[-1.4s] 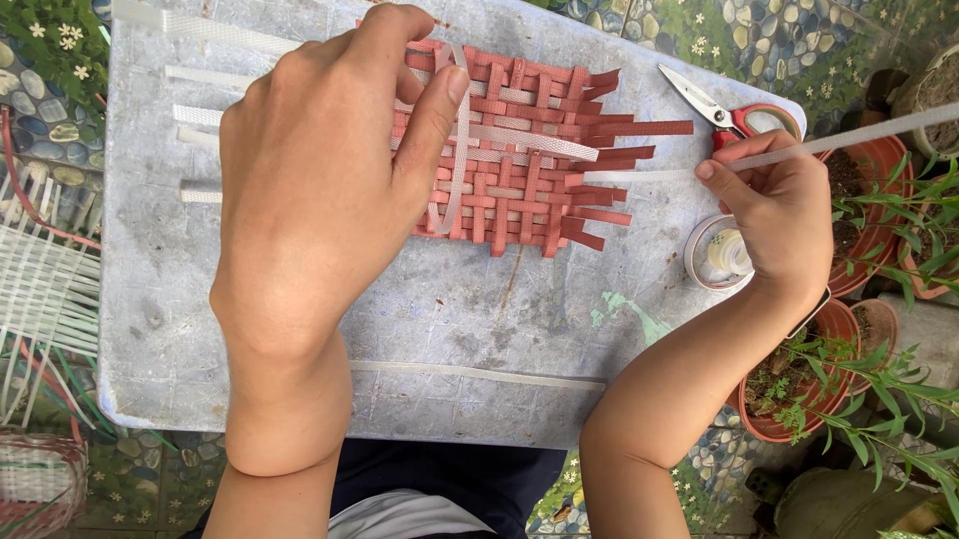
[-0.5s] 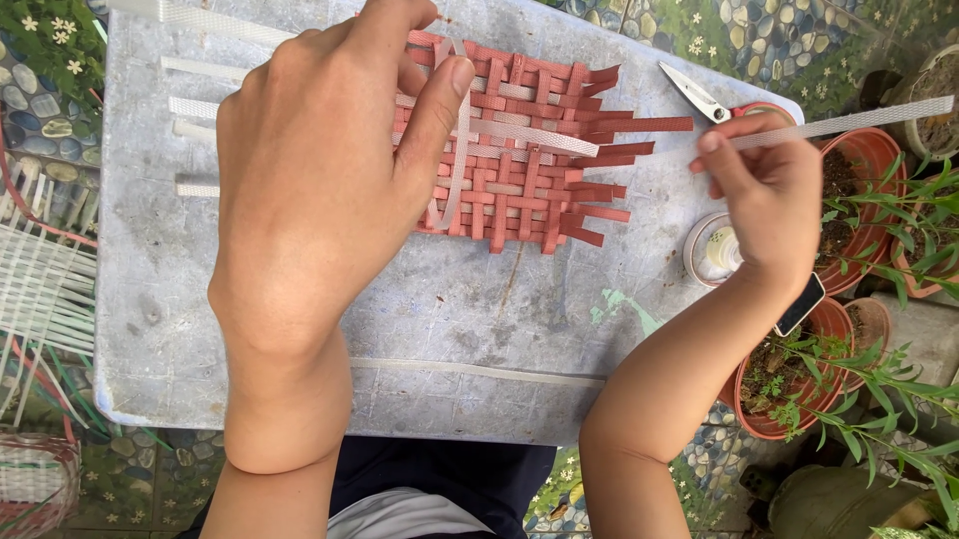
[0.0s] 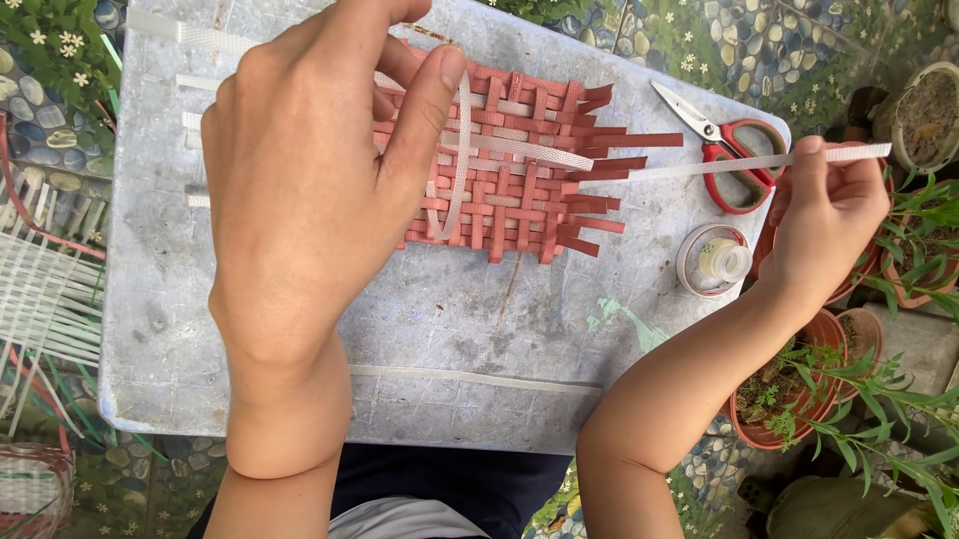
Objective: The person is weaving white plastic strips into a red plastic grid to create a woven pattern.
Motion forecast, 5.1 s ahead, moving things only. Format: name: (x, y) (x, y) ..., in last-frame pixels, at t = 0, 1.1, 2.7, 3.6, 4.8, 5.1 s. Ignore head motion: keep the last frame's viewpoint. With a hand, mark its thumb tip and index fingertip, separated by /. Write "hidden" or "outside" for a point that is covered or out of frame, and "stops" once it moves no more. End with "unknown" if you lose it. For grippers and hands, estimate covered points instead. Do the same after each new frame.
white plastic strip: (749, 163) (789, 195) hidden (546, 439) (540, 421) (521, 401)
left hand: (445, 55)/(426, 19) (461, 62)/(434, 46) (513, 209)/(499, 162) (481, 349)/(500, 300) (496, 302)/(505, 253) (493, 294)/(527, 244)
right hand: (815, 136)/(802, 162) outside/(931, 248) unknown

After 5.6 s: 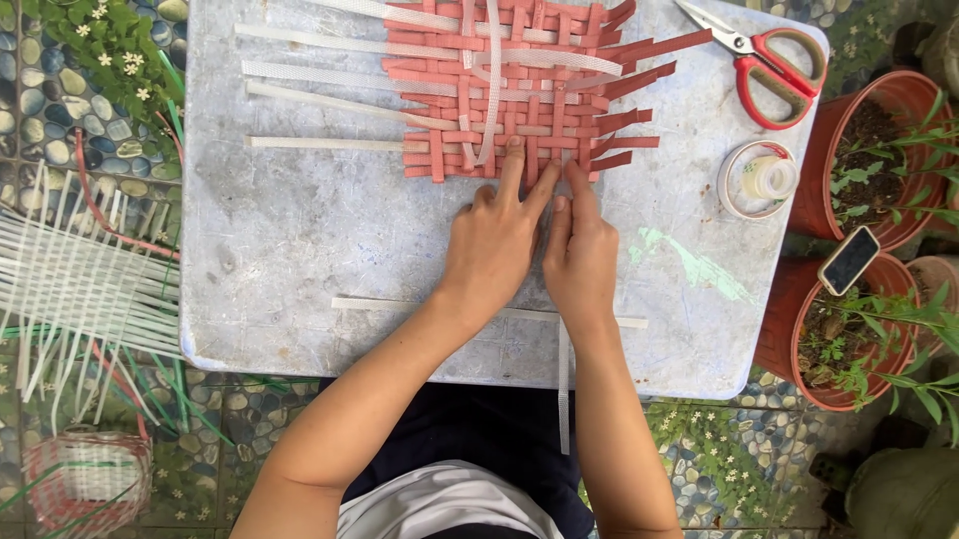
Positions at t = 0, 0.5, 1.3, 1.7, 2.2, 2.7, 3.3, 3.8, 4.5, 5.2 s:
right hand: (568, 204)/(568, 167) (565, 210)/(564, 167) (566, 214)/(564, 179) (564, 214)/(566, 180) (566, 216)/(561, 184) stops

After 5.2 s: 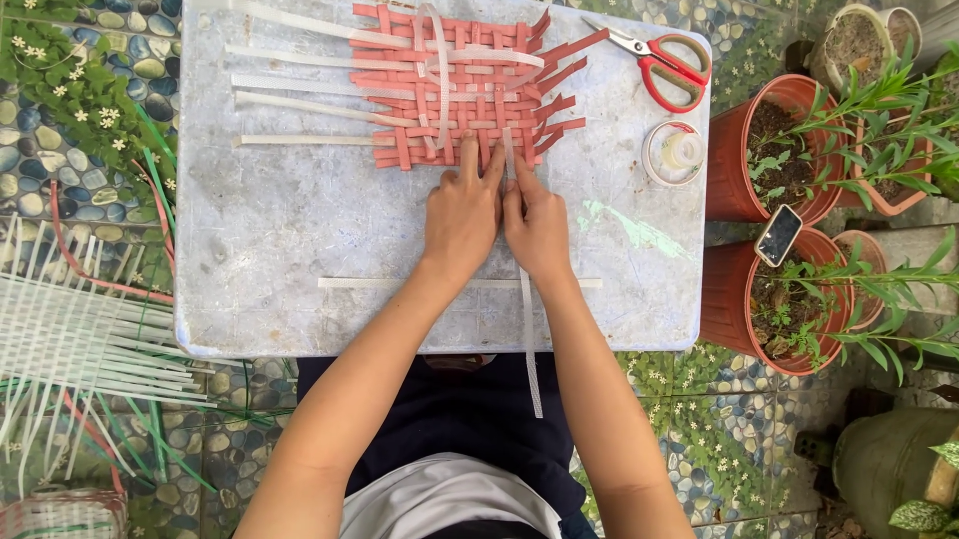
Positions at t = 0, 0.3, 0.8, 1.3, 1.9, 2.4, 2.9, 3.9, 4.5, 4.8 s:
white plastic strip: (524, 277) (521, 277) (519, 276) (521, 272) (519, 273) (520, 279) (407, 285) (357, 298) (285, 247) (302, 130)
left hand: (489, 191)/(499, 147) (489, 193)/(499, 145) (494, 188)/(489, 134) (500, 180)/(489, 131) (501, 181)/(492, 125) (494, 214)/(506, 167) (358, 241)/(363, 236) (375, 367)/(362, 406) (328, 333)/(327, 358) (310, 156)/(291, 206)
right hand: (515, 188)/(510, 152) (514, 188)/(510, 157) (515, 188)/(510, 161) (517, 183)/(506, 160) (517, 187)/(511, 161) (516, 206)/(498, 191) (479, 350)/(466, 370) (397, 442)/(409, 478) (382, 444)/(372, 448) (493, 322)/(477, 316)

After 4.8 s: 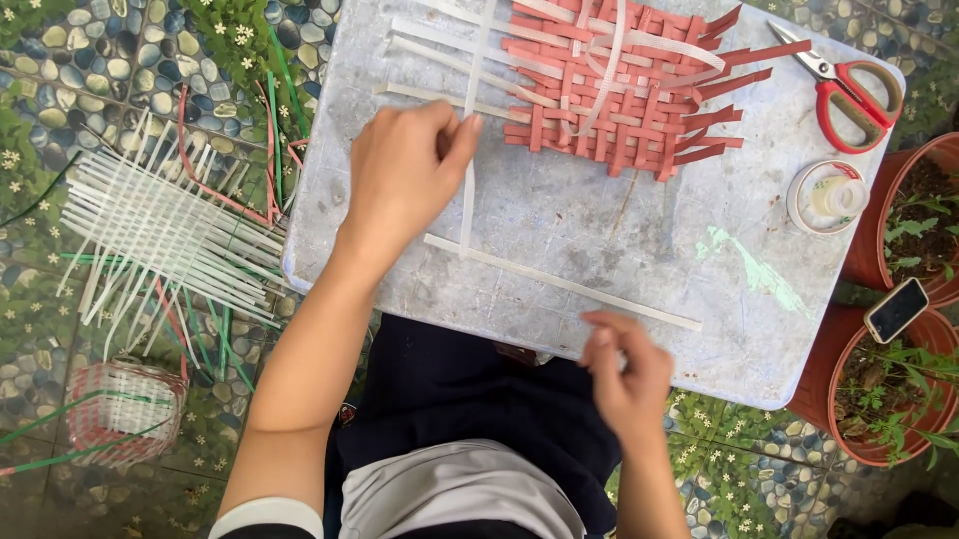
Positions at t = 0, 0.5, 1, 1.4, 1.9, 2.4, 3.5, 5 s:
white plastic strip: (472, 93) (519, 74) (521, 75) (538, 76) (539, 76) (507, 114) (513, 322) (510, 309)
left hand: (471, 121)/(439, 168) (519, 114)/(495, 139) (520, 113)/(500, 148) (536, 118)/(516, 149) (533, 117)/(514, 141) (497, 170)/(492, 200) (406, 275)/(451, 275) (412, 229)/(425, 219)
right hand: (601, 334)/(583, 323) (676, 310)/(654, 307) (675, 311)/(653, 307) (673, 311)/(651, 309) (672, 310)/(650, 309) (673, 310)/(650, 307) (570, 402)/(550, 387) (583, 413)/(592, 425)

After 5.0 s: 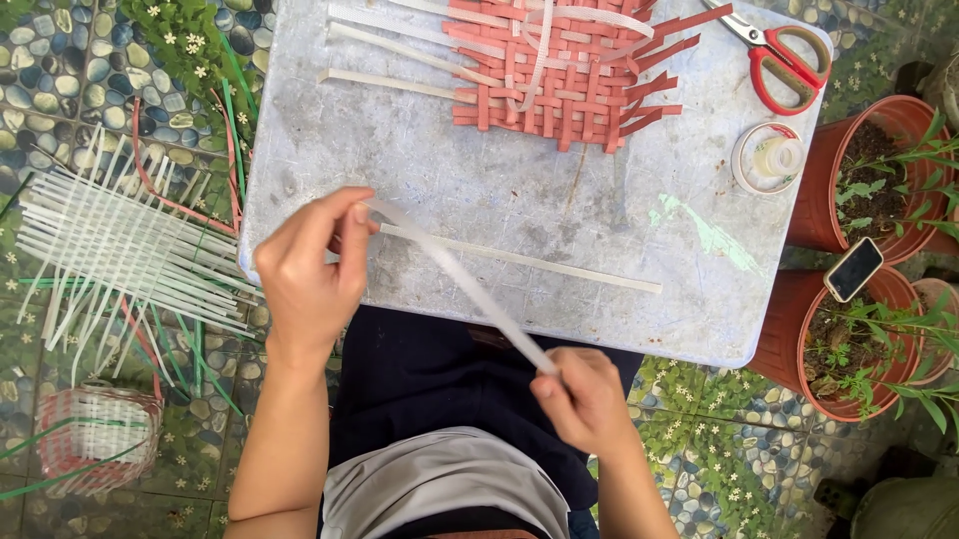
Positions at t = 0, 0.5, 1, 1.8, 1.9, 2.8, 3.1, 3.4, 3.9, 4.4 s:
white plastic strip: (463, 279) (569, 123) (575, 97) (557, 97) (562, 97) (573, 95) (574, 97) (572, 98) (565, 183) (583, 184)
left hand: (356, 204)/(369, 195) (449, 147)/(457, 149) (477, 110)/(485, 104) (472, 98)/(467, 95) (477, 100)/(472, 97) (499, 113)/(497, 111) (501, 114)/(497, 113) (501, 111)/(496, 112) (506, 151)/(513, 139) (480, 188)/(488, 183)
right hand: (544, 375)/(556, 388) (697, 185)/(675, 197) (643, 150)/(637, 146) (634, 125)/(630, 133) (635, 123)/(632, 136) (629, 125)/(629, 139) (630, 125)/(630, 140) (627, 126)/(624, 140) (611, 190)/(609, 185) (672, 221)/(673, 220)

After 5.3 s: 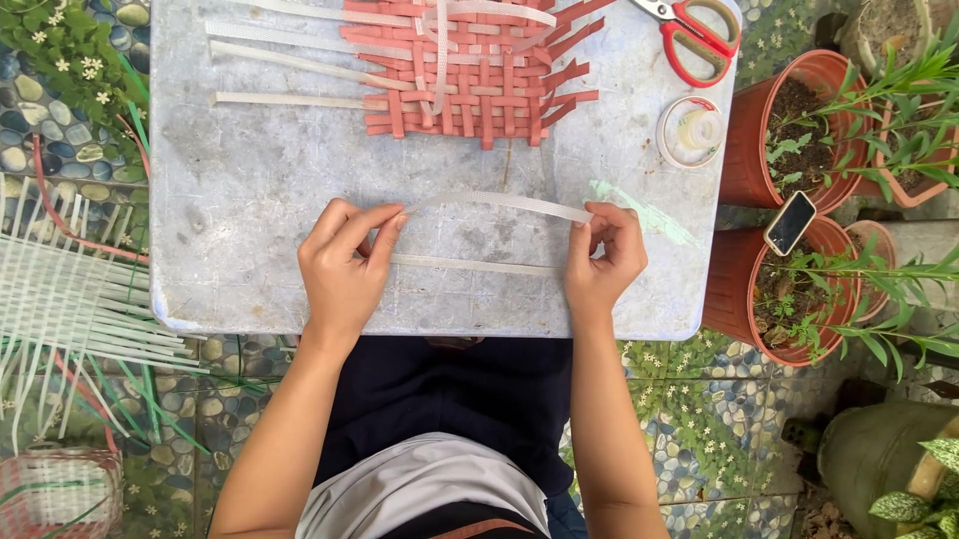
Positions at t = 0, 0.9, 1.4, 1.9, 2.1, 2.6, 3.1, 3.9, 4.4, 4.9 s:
white plastic strip: (498, 199) (499, 194) (500, 193) (500, 193) (500, 194) (500, 194) (498, 195) (518, 229) (536, 220) (608, 236)
left hand: (399, 212)/(401, 207) (400, 214)/(402, 209) (402, 213)/(402, 210) (401, 214)/(402, 211) (401, 214)/(402, 211) (400, 215)/(401, 210) (399, 215)/(400, 211) (401, 221)/(408, 218) (425, 246)/(428, 240) (469, 295)/(473, 279)
right hand: (586, 212)/(591, 209) (584, 212)/(587, 211) (584, 213)/(588, 211) (585, 213)/(588, 211) (584, 212)/(587, 211) (584, 212)/(586, 211) (583, 212)/(586, 210) (635, 225)/(642, 192) (653, 213)/(663, 191) (683, 216)/(709, 204)

